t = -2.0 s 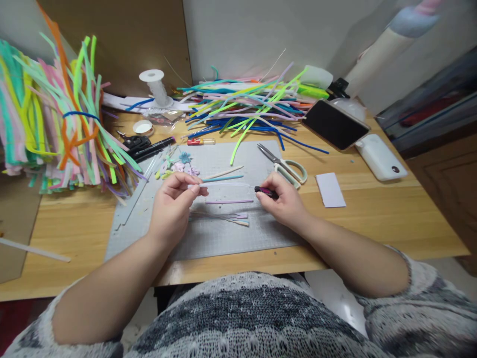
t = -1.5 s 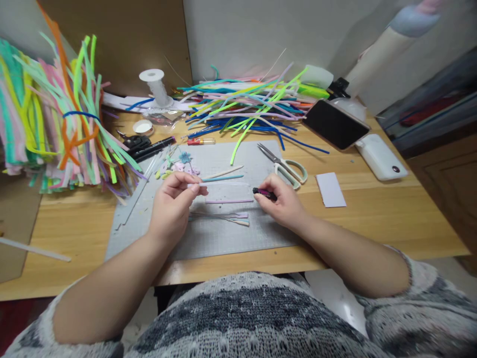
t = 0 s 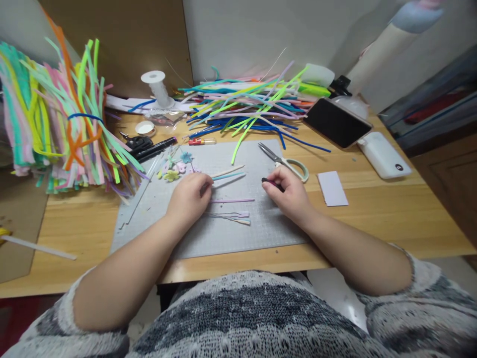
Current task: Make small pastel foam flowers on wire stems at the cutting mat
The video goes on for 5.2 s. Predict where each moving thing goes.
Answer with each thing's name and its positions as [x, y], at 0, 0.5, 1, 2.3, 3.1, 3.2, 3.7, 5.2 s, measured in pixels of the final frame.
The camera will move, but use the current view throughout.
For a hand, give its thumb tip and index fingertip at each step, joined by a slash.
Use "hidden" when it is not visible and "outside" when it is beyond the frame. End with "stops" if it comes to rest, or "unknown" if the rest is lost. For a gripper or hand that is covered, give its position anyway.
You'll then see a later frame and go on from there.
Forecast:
purple wrapped stem: [231, 201] [231, 201] [228, 181] [228, 179] [227, 181] [227, 181] [228, 180] [236, 187]
left hand: [209, 188]/[214, 187] [214, 203]/[214, 203] [206, 187]/[205, 188] [202, 184]/[201, 183] [202, 183]/[201, 183] [202, 184]/[201, 183] [203, 184]/[202, 183] [207, 191]/[208, 191]

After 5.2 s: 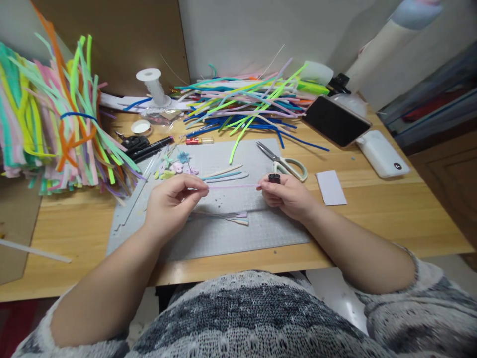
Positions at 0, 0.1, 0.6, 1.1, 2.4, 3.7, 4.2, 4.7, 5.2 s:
black and purple lighter: [274, 181] [274, 181] [271, 186] [270, 186] [269, 192] [269, 193] [272, 185] [273, 183] [256, 207]
purple wrapped stem: [233, 188] [233, 188] [227, 191] [227, 192] [223, 187] [223, 187] [219, 183] [229, 185] [230, 185]
left hand: [204, 192]/[205, 192] [205, 192]/[205, 191] [215, 190]/[212, 187] [213, 190]/[211, 189] [203, 188]/[201, 185] [204, 188]/[201, 185] [209, 188]/[205, 186] [215, 186]/[219, 189] [212, 204]/[213, 203]
right hand: [261, 184]/[261, 189] [260, 185]/[263, 190] [257, 195]/[259, 198] [253, 194]/[259, 197] [258, 195]/[265, 191] [259, 195]/[265, 192] [259, 187]/[268, 185] [261, 183]/[268, 183] [250, 210]/[246, 210]

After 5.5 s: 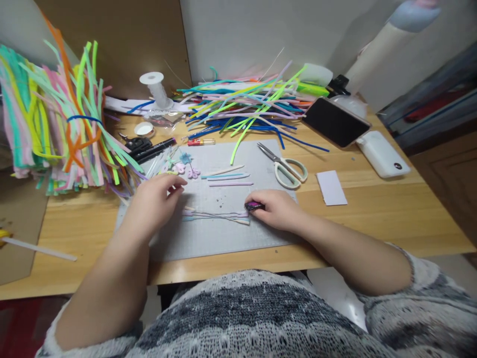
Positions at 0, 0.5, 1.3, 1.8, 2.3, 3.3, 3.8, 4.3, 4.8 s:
black and purple lighter: [255, 206] [251, 221] [256, 203] [253, 212] [259, 206] [259, 197] [263, 195] [267, 189] [269, 186]
cream-tipped wire stem: [220, 217] [221, 218] [216, 208] [222, 205] [223, 206] [215, 196] [218, 190] [220, 184] [217, 181]
left hand: [183, 190]/[187, 187] [210, 220]/[210, 211] [188, 224]/[188, 201] [215, 220]/[217, 222] [219, 222]/[219, 224] [183, 184]/[185, 181] [193, 181]/[190, 180] [185, 178]/[180, 178] [174, 175]/[170, 175]
right hand: [253, 210]/[247, 210] [245, 227]/[247, 223] [247, 205]/[244, 204] [250, 215]/[244, 215] [253, 207]/[250, 206] [251, 199]/[249, 199] [249, 197]/[251, 198] [253, 195]/[256, 191] [256, 189]/[261, 188]

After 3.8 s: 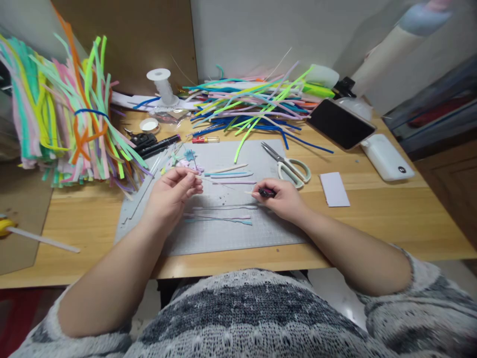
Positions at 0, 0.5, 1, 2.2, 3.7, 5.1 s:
black and purple lighter: [267, 193] [271, 187] [273, 184] [272, 190] [270, 190] [279, 178]
left hand: [199, 176]/[195, 176] [190, 173]/[185, 173] [180, 170]/[176, 170] [178, 170]/[173, 169] [179, 170]/[175, 170] [207, 206]/[207, 209]
right hand: [253, 194]/[255, 196] [257, 192]/[260, 189] [260, 187]/[264, 186] [260, 192]/[271, 186] [260, 193]/[275, 193] [272, 177]/[285, 181]

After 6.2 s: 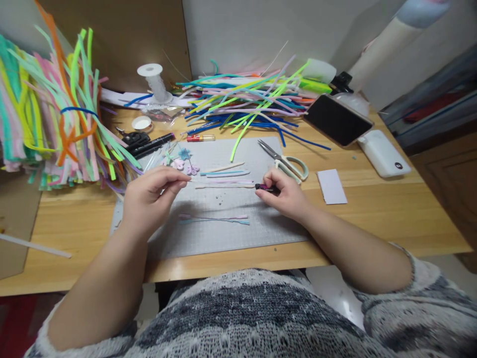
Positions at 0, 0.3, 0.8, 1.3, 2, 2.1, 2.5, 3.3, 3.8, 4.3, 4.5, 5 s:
black and purple lighter: [267, 188] [267, 189] [268, 188] [268, 189] [269, 189] [270, 189] [271, 188] [274, 179] [271, 180] [264, 200] [265, 200] [258, 213]
lavender-tipped wire stem: [221, 180] [221, 180] [221, 180] [220, 180] [221, 180] [220, 180] [220, 180] [224, 193] [224, 194] [224, 195] [218, 193] [216, 207]
left hand: [185, 183]/[191, 182] [185, 183]/[191, 182] [185, 183]/[191, 183] [184, 183]/[190, 183] [184, 183]/[190, 183] [184, 183]/[190, 183] [184, 183]/[190, 183] [207, 192]/[210, 191] [207, 192]/[210, 193] [204, 192]/[208, 193] [206, 191]/[203, 179] [234, 213]/[230, 211]
right hand: [255, 193]/[271, 190] [254, 193]/[270, 190] [257, 192]/[272, 191] [259, 192]/[275, 194] [259, 191]/[276, 193] [259, 191]/[276, 193] [260, 190]/[278, 191] [268, 179]/[285, 184] [264, 180]/[281, 185] [250, 202]/[250, 203] [248, 203]/[248, 207] [241, 221]/[240, 219]

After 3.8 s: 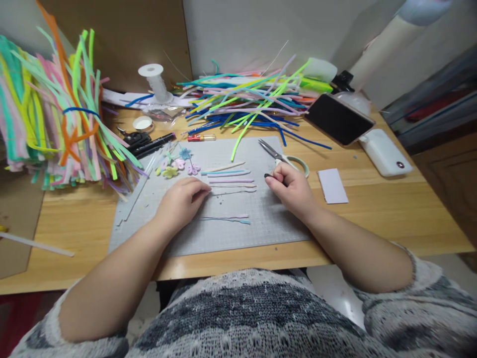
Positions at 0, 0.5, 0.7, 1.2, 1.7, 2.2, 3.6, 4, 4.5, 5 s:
black and purple lighter: [272, 179] [265, 199] [265, 200] [259, 213] [261, 201] [264, 201] [270, 184] [265, 210] [252, 215] [260, 202]
lavender-tipped wire stem: [225, 193] [224, 194] [219, 193] [217, 206] [210, 198] [210, 197] [222, 194] [224, 184] stops
pink-tipped wire stem: [216, 218] [216, 218] [216, 218] [216, 218] [216, 218] [216, 218] [216, 218] [216, 218] [228, 216] [225, 200]
left hand: [208, 192]/[211, 192] [205, 191]/[209, 193] [207, 190]/[204, 178] [235, 213]/[231, 211] [219, 199]/[216, 199] [220, 199]/[216, 199] [222, 200]/[229, 191] [223, 208]/[224, 204] [224, 220]/[221, 216] [213, 201]/[211, 200]
right hand: [265, 179]/[282, 184] [251, 201]/[251, 202] [249, 203]/[249, 206] [241, 220]/[241, 219] [251, 205]/[254, 200] [253, 204]/[258, 201] [264, 184]/[268, 185] [247, 217]/[244, 204] [251, 216]/[246, 215] [254, 205]/[251, 204]

